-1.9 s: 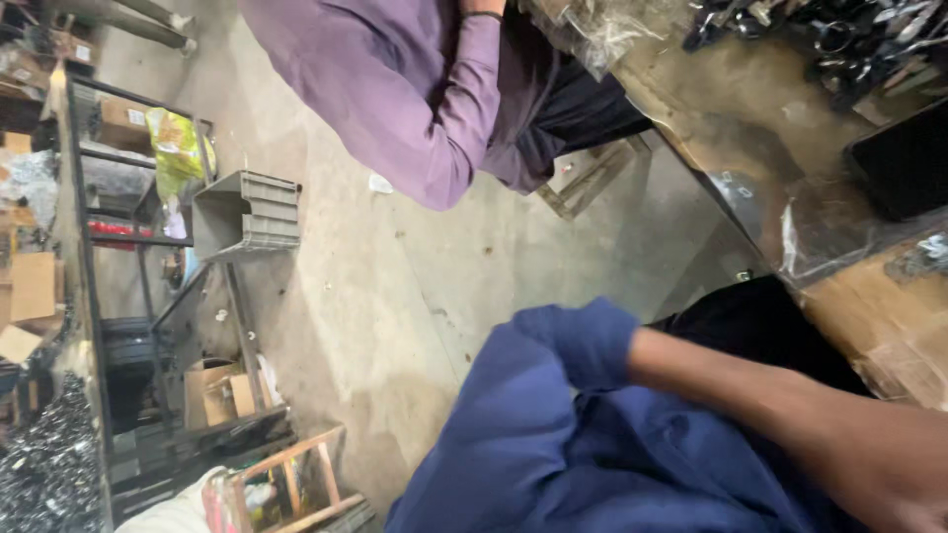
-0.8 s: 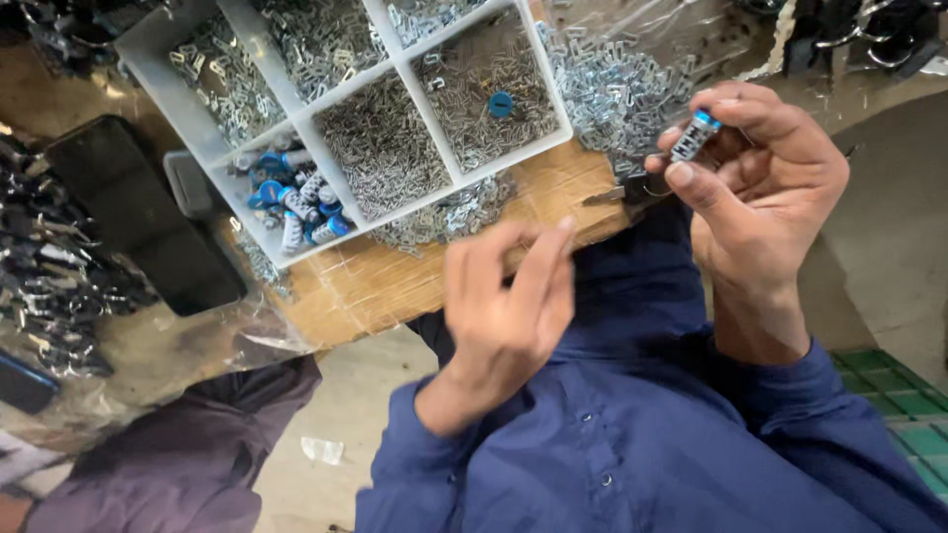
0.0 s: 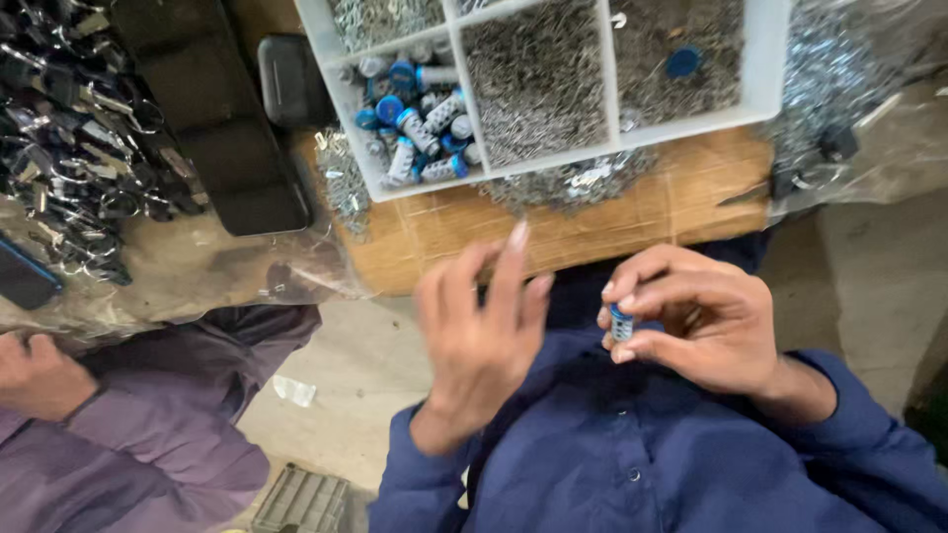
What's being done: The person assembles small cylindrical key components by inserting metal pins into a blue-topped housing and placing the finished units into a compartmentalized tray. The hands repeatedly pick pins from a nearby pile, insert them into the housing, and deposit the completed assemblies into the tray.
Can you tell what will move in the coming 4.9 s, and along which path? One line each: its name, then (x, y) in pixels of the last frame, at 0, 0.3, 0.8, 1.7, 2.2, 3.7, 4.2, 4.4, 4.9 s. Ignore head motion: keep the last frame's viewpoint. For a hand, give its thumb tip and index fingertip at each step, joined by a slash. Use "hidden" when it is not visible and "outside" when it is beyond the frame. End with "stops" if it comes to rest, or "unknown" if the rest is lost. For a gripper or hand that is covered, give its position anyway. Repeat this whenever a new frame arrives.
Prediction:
blue-topped lock cylinder: (622, 321) (606, 310) (582, 310) (602, 319) (621, 297) (567, 334) (568, 306) (607, 300) (654, 346)
left hand: (537, 275)/(519, 238) (505, 293)/(515, 283) (551, 321)/(576, 302) (533, 306)/(539, 289) (566, 284)/(575, 278) (459, 258)/(383, 204) (474, 290)/(480, 281) (477, 277)/(485, 272) (643, 343)/(663, 332)
right hand: (625, 341)/(623, 306) (605, 329)/(605, 289) (594, 324)/(583, 291) (604, 337)/(599, 297) (626, 313)/(626, 276) (577, 345)/(561, 313) (578, 329)/(567, 291) (608, 325)/(606, 283) (656, 353)/(653, 313)

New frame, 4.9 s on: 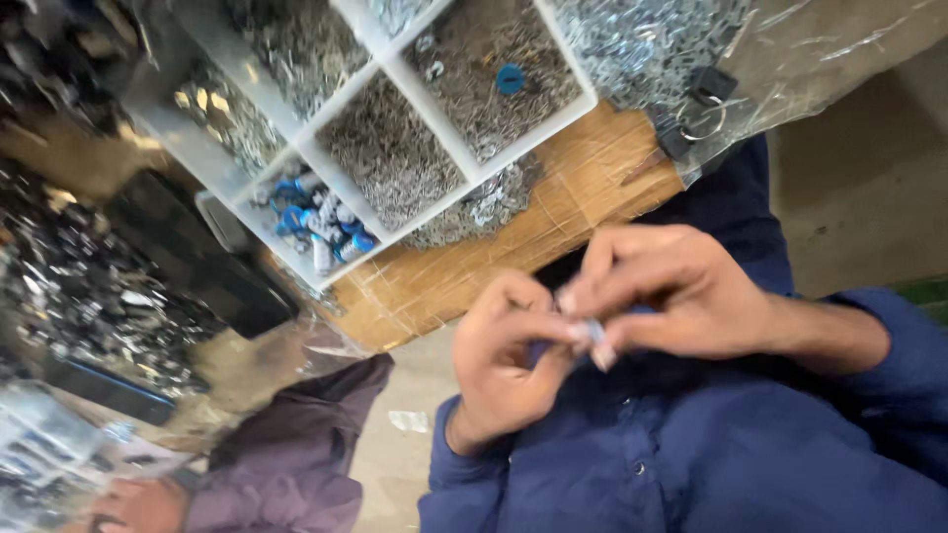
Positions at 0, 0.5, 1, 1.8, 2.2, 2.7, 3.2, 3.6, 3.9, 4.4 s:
blue-topped lock cylinder: (591, 333) (720, 237) (744, 216) (561, 298) (527, 318) (531, 316) (538, 311) (679, 358) (741, 293) (610, 292)
left hand: (579, 333)/(577, 325) (621, 164)/(591, 98) (634, 216)/(623, 155) (545, 315)/(535, 313) (490, 327)/(478, 331) (513, 331)/(491, 320) (527, 341)/(532, 325) (638, 289)/(654, 259) (681, 168)/(671, 142) (540, 336)/(533, 336)
right hand: (600, 337)/(576, 302) (716, 249)/(717, 204) (740, 237)/(747, 189) (579, 321)/(562, 283) (542, 334)/(521, 297) (545, 332)/(524, 297) (554, 329)/(532, 295) (687, 369)/(671, 334) (741, 313)/(739, 267) (625, 315)/(606, 269)

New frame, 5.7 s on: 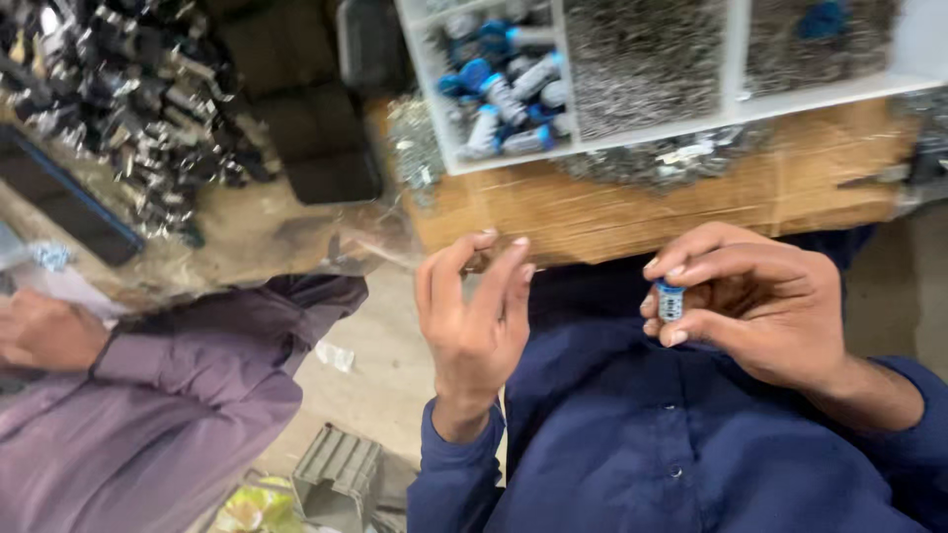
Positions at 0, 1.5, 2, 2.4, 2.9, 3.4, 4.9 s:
blue-topped lock cylinder: (670, 301) (666, 281) (700, 293) (704, 302) (695, 284) (711, 301) hidden
left hand: (517, 258)/(506, 238) (640, 304)/(639, 301) (666, 277)/(665, 247) (660, 244)/(644, 191) (616, 275)/(612, 274) (689, 330)/(727, 318) outside
right hand: (667, 317)/(669, 272) (669, 305)/(671, 262) (699, 322)/(696, 278) (708, 326)/(710, 283) (698, 311)/(705, 257) (713, 330)/(714, 286) (658, 298)/(711, 154)

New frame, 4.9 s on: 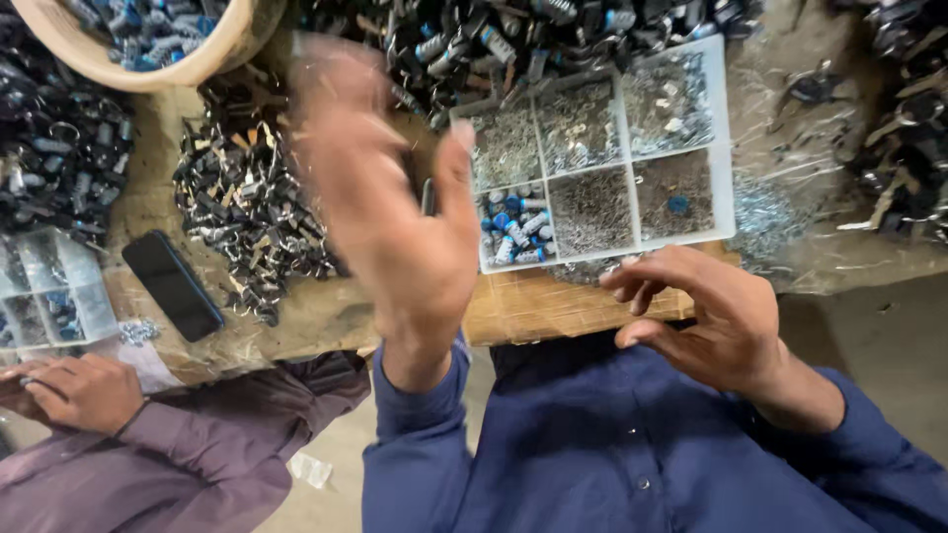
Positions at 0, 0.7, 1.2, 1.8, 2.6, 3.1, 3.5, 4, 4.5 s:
blue-topped lock cylinder: hidden (577, 255) (653, 218) (632, 221) (636, 224) (639, 227) (639, 224) (631, 233) (646, 212)
left hand: (459, 162)/(412, 143) (554, 255)/(552, 247) (605, 227)/(604, 219) (604, 235)/(598, 231) (620, 247)/(612, 237) (612, 223)/(609, 212) (607, 224)/(604, 215) (615, 239)/(605, 228) (617, 219)/(611, 212)
right hand: (615, 334)/(628, 264) (609, 269)/(593, 220) (661, 214)/(649, 195) (634, 242)/(639, 196) (632, 250)/(632, 231) (642, 244)/(645, 202) (641, 241)/(647, 204) (634, 248)/(639, 217) (641, 233)/(657, 210)

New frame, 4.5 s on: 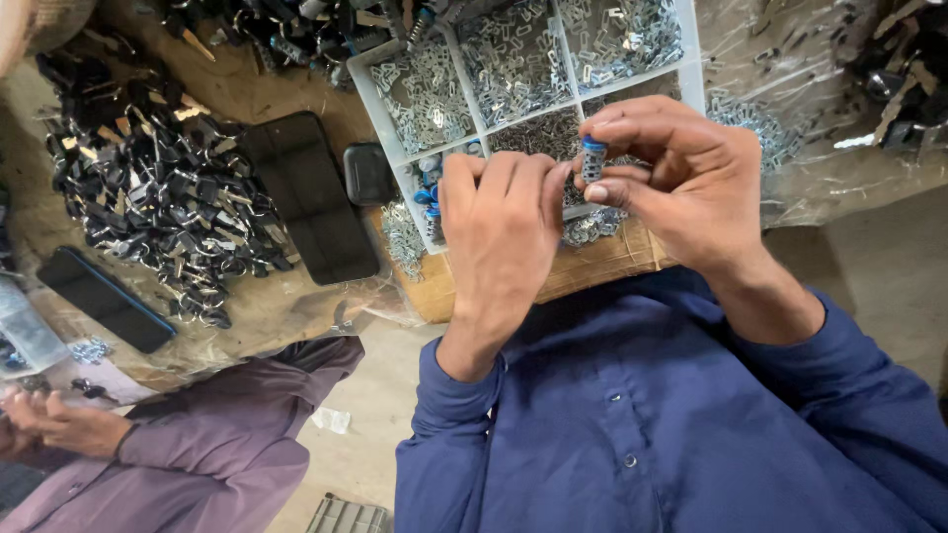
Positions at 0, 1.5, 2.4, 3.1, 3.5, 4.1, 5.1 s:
blue-topped lock cylinder: (592, 160) (584, 178) (582, 157) (575, 162) (583, 147) stops
right hand: (590, 185)/(605, 158) (588, 193)/(590, 157) (588, 180)/(592, 128) (586, 178)/(584, 138) (590, 163)/(592, 117) (580, 173)/(587, 151) (585, 164)/(589, 135)

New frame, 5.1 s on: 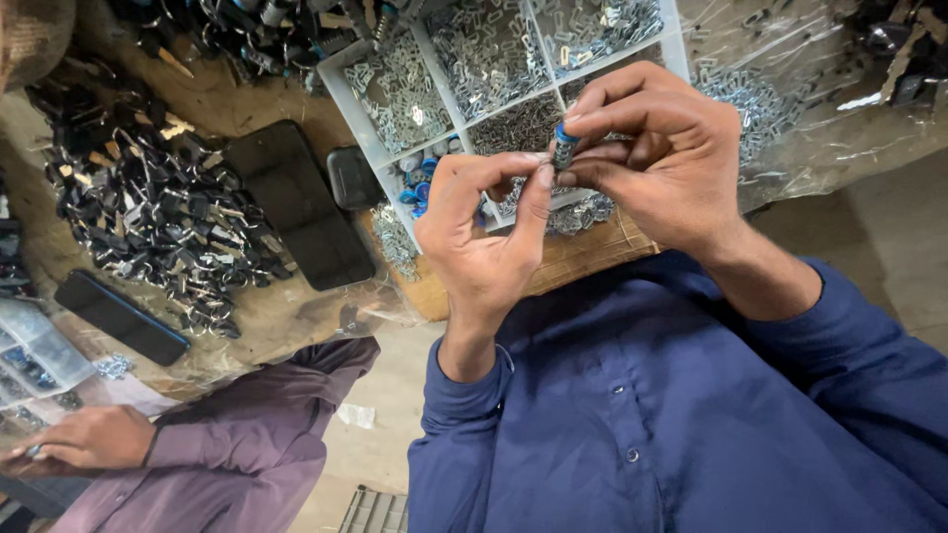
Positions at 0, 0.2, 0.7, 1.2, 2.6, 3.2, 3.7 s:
blue-topped lock cylinder: (564, 148) (564, 155) (573, 141) (562, 155) (784, 320) (931, 238) (793, 295)
left hand: (545, 171)/(530, 159) (546, 178)/(530, 166) (541, 159)/(531, 150) (545, 177)/(536, 164) (702, 220)/(739, 212) (820, 252)/(845, 230) (575, 336)/(580, 325)
right hand: (572, 158)/(573, 128) (571, 167)/(574, 138) (577, 156)/(580, 115) (569, 165)/(577, 143) (779, 342)/(805, 302) (899, 253)/outside (773, 316)/(811, 274)

